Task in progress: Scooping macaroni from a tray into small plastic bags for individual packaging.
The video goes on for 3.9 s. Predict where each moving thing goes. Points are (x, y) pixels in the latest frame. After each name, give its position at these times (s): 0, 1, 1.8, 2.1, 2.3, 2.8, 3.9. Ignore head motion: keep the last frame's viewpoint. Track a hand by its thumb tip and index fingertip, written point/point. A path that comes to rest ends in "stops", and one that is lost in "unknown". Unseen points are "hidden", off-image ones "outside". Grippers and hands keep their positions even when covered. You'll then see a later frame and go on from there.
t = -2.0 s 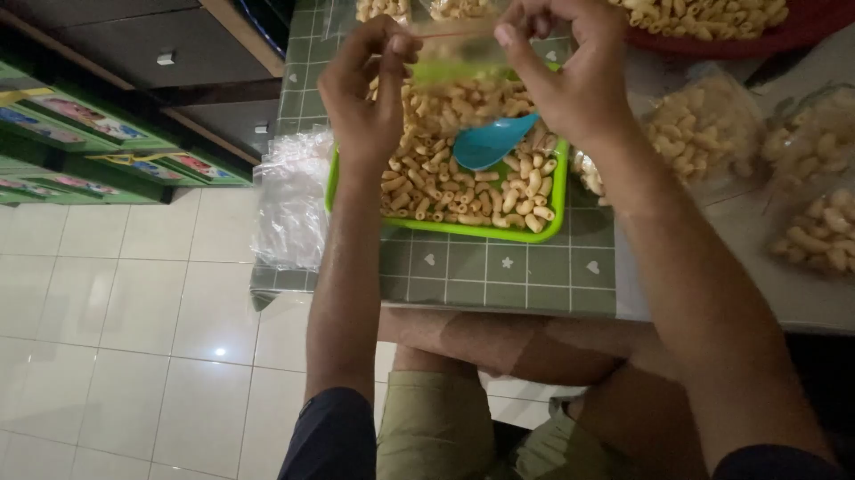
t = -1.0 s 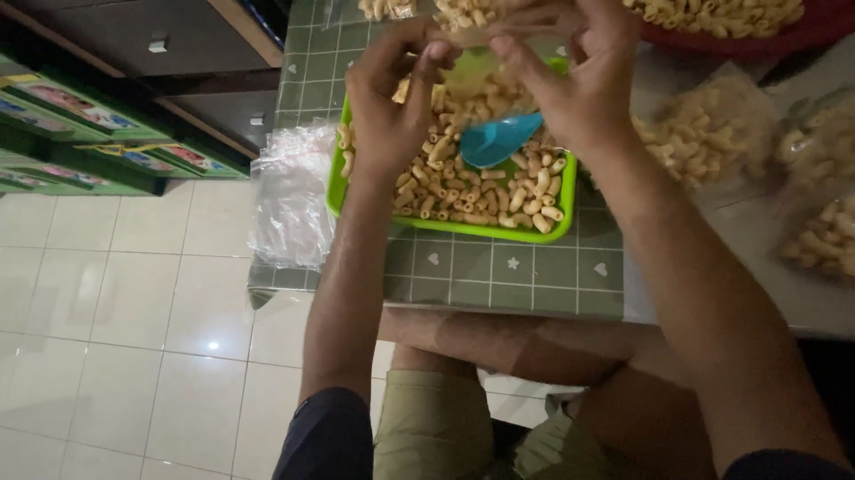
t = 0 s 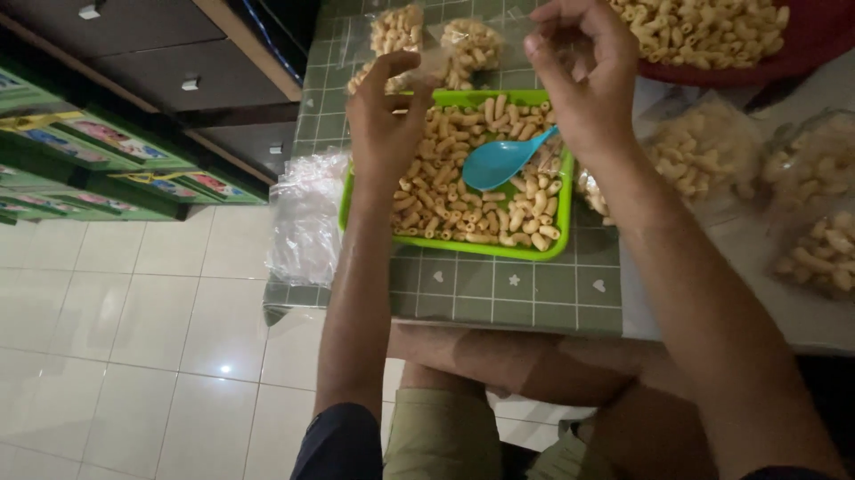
clear plastic bag filled with macaroni: (561, 96) (679, 158) (659, 177) stops
small clear zip bag: hidden hidden hidden (305, 231) (293, 237) (386, 225) (423, 230)
left hand: (432, 82)/(419, 58) (434, 82)/(428, 77) (333, 204)/(320, 184) (303, 205)/(304, 190) (304, 208)/(296, 192) (414, 242)/(416, 234) (449, 293)/(440, 273)
right hand: (534, 37)/(539, 24) (656, 165)/(652, 156) (604, 234)/(599, 227) (613, 244)/(604, 230) (610, 243)/(603, 231) (496, 258)/(485, 228) (466, 269)/(474, 242)

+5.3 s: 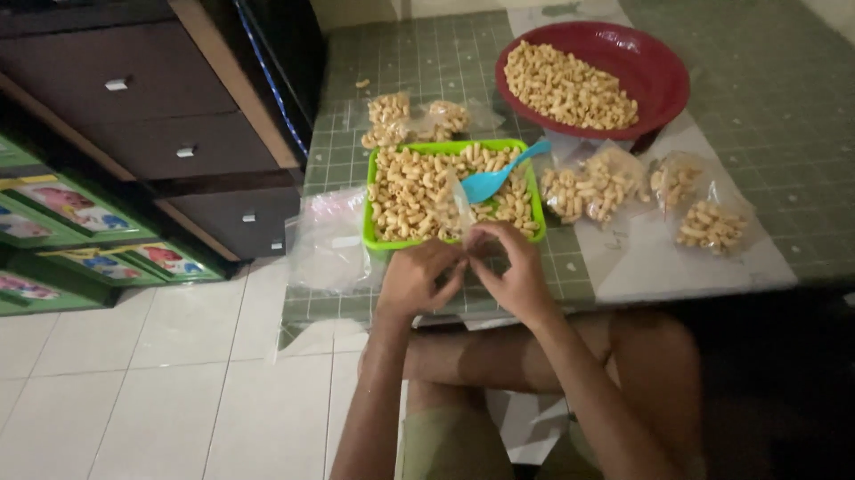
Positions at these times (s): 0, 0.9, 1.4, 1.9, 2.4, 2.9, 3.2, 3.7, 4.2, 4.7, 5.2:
small clear zip bag: (458, 217) (468, 230) (468, 233) (468, 252) (461, 265) (409, 215) (430, 208) (469, 154) (430, 141) (431, 148) (432, 149)
blue plastic scoop: (489, 183) (489, 183) (489, 183) (489, 183) (489, 183) (489, 183) (489, 183) (489, 183) (489, 183) (484, 184) (478, 150)
left hand: (470, 268)/(467, 253) (460, 257)/(451, 257) (462, 269)/(449, 278) (442, 252)/(413, 189) (447, 263)/(450, 228) (344, 230)/(389, 256) (377, 233)/(399, 259) (474, 177)/(473, 105) (457, 158)/(428, 120) stops
right hand: (468, 255)/(469, 228) (477, 254)/(479, 259) (480, 246)/(478, 238) (483, 292)/(487, 244) (486, 289)/(470, 229) (441, 223)/(419, 177) (461, 199)/(437, 154) (472, 163)/(473, 121) (504, 181)/(503, 158) (512, 169)/(508, 148) (506, 151)/(513, 143)

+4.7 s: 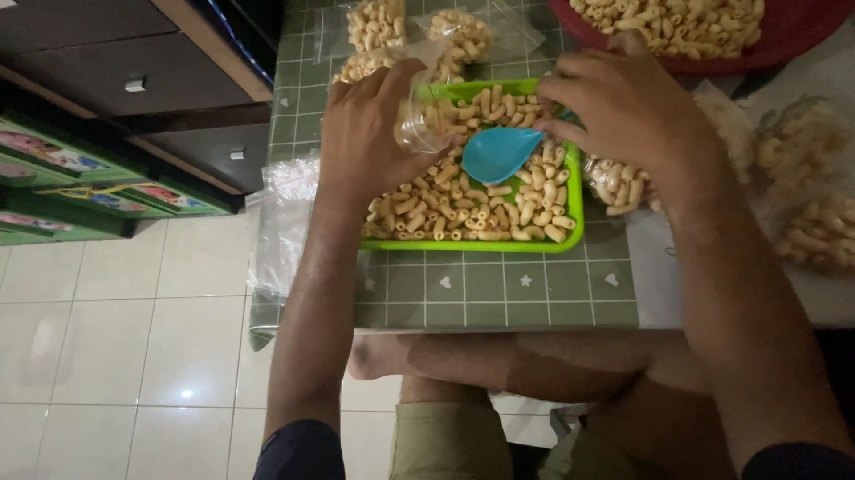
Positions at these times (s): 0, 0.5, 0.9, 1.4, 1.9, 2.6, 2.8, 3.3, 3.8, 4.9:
small clear zip bag: (423, 109) (426, 110) (424, 110) (429, 112) (417, 105) (402, 86) (405, 90) (414, 98) (416, 99) (422, 102)
blue plastic scoop: (504, 152) (499, 103) (488, 123) (498, 87) (450, 72) (486, 89) (486, 106) (495, 93) (500, 112) (491, 84)
left hand: (461, 139)/(419, 68) (460, 136)/(417, 65) (461, 138)/(419, 71) (467, 145)/(421, 72) (467, 118)/(422, 72) (431, 101)/(389, 88) (436, 105)/(395, 87) (446, 116)/(407, 92) (445, 120)/(409, 89) (455, 130)/(418, 92)
right hand: (547, 133)/(544, 97) (540, 107)/(552, 93) (521, 125)/(522, 105) (534, 86)/(545, 84) (501, 94)/(512, 82) (546, 81)/(540, 91) (522, 114)/(523, 97) (529, 91)/(552, 102) (523, 106)/(543, 100) (525, 85)/(538, 86)

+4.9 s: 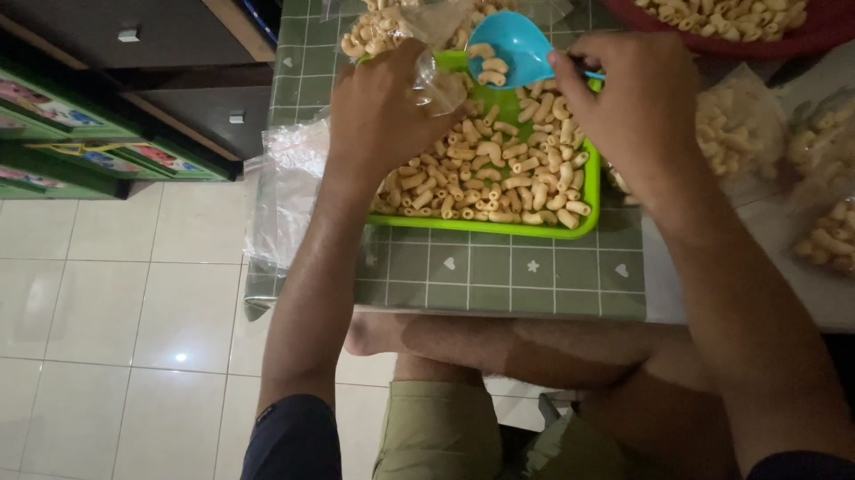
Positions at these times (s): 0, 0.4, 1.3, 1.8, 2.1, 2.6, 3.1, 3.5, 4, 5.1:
small clear zip bag: (436, 67) (432, 75) (431, 62) (433, 59) (438, 71) (432, 61) (432, 60) (433, 63) (443, 82) (409, 55)
blue plastic scoop: (513, 51) (465, 40) (501, 106) (510, 77) (510, 43) (518, 32) (493, 119) (504, 72) (486, 40) (486, 106)
left hand: (469, 100)/(432, 56) (483, 90)/(438, 28) (471, 78)/(430, 52) (472, 84)/(431, 54) (471, 105)/(441, 57) (476, 84)/(444, 57) (475, 88)/(441, 62) (478, 91)/(442, 68) (486, 101)/(448, 61) (461, 68)/(431, 56)
right hand: (549, 54)/(562, 56) (520, 67)/(532, 52) (526, 97)/(542, 102) (546, 69)/(555, 72) (553, 45)/(566, 62) (562, 39)/(577, 49) (522, 115)/(539, 124) (543, 69)/(554, 79) (542, 51)/(553, 52) (518, 105)/(526, 106)

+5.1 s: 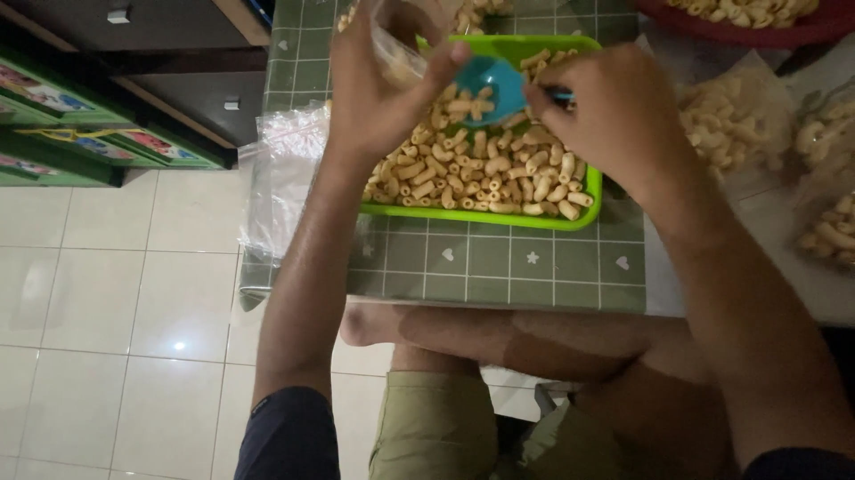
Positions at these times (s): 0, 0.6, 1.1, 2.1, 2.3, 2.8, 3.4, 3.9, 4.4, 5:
small clear zip bag: (410, 35) (447, 72) (425, 38) (444, 53) (444, 66) (417, 31) (421, 35) (453, 61) (433, 43) (412, 37)
blue plastic scoop: (489, 91) (500, 20) (531, 19) (532, 20) (504, 23) (533, 26) (488, 104) (524, 19) (527, 15) (473, 111)
left hand: (465, 48)/(433, 36) (494, 97)/(452, 43) (472, 53)/(447, 21) (484, 74)/(453, 26) (491, 88)/(458, 45) (468, 46)/(437, 21) (463, 47)/(436, 32) (494, 95)/(468, 39) (481, 67)/(459, 45) (459, 47)/(428, 59)
right hand: (522, 90)/(530, 91) (547, 32)/(567, 30) (570, 30)/(585, 26) (576, 15)/(593, 47) (552, 26)/(574, 35) (571, 36)/(596, 50) (525, 109)/(540, 99) (566, 17)/(585, 38) (570, 9)/(587, 12) (508, 111)/(522, 112)

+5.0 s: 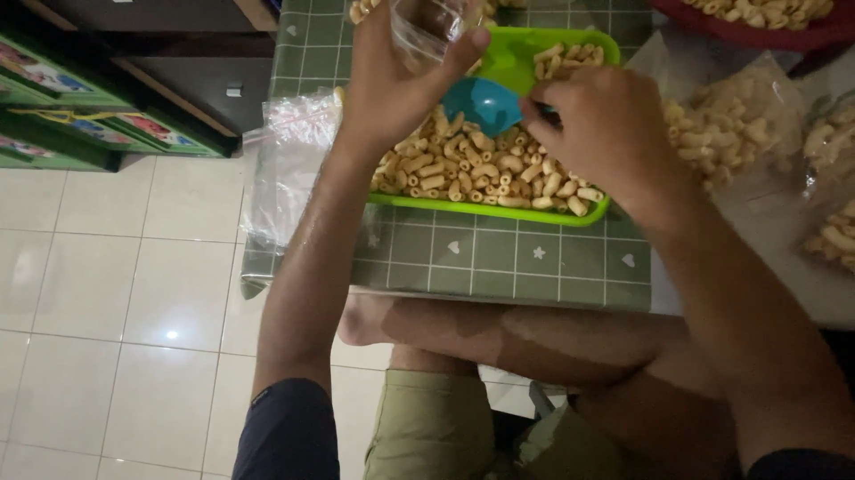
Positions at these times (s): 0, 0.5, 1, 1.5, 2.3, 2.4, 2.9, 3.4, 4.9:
small clear zip bag: (433, 23) (432, 26) (440, 19) (448, 7) (445, 7) (439, 9) (443, 8) (448, 17) (450, 15)
blue plastic scoop: (485, 104) (531, 39) (492, 102) (532, 47) (548, 49) (542, 94) (517, 171) (525, 145) (529, 67)
left hand: (480, 35)/(447, 47) (485, 41)/outside (491, 41)/outside (496, 45)/(460, 4) (474, 44)/(443, 15) (467, 38)/(442, 13) (471, 28)/(439, 12) (477, 34)/(446, 16) (488, 28)/outside
right hand: (520, 105)/(534, 106) (577, 41)/(582, 55) (525, 106)/(551, 114) (574, 46)/(579, 43) (595, 85)/(599, 78) (583, 122)/(594, 140) (556, 187)/(576, 185) (608, 159)/(602, 202) (566, 36)/(596, 28)

